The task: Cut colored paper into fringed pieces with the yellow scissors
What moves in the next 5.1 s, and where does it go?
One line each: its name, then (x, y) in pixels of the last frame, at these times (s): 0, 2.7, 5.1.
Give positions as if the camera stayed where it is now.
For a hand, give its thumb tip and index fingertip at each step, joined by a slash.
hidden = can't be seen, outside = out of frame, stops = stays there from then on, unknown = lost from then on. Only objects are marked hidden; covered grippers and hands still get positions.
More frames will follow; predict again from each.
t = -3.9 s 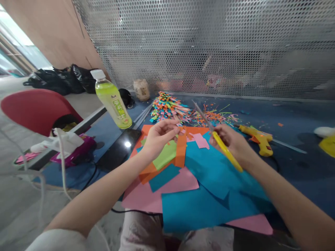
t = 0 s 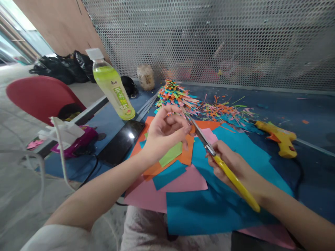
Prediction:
yellow-handled scissors: (216, 157) (230, 134) (218, 154)
left hand: (192, 127)/(181, 113) (191, 125)/(193, 114) (194, 126)/(182, 118)
right hand: (204, 168)/(213, 162) (220, 138)/(223, 137) (206, 163)/(213, 159)

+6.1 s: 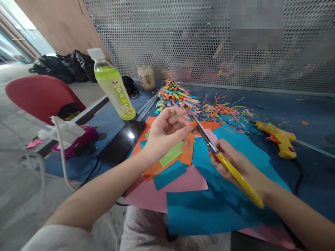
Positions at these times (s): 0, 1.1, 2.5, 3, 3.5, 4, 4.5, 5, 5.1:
small pink paper piece: (190, 123) (191, 124) (187, 120) (185, 117) (191, 124) (193, 124) (187, 119) stops

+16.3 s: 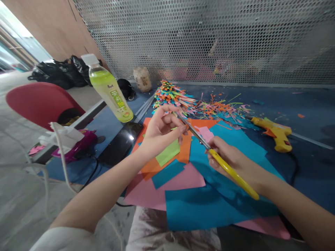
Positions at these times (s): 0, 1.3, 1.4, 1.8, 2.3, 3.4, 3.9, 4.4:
small pink paper piece: (183, 123) (182, 120) (182, 120) (181, 118) (183, 120) (182, 122) (179, 117) (183, 122)

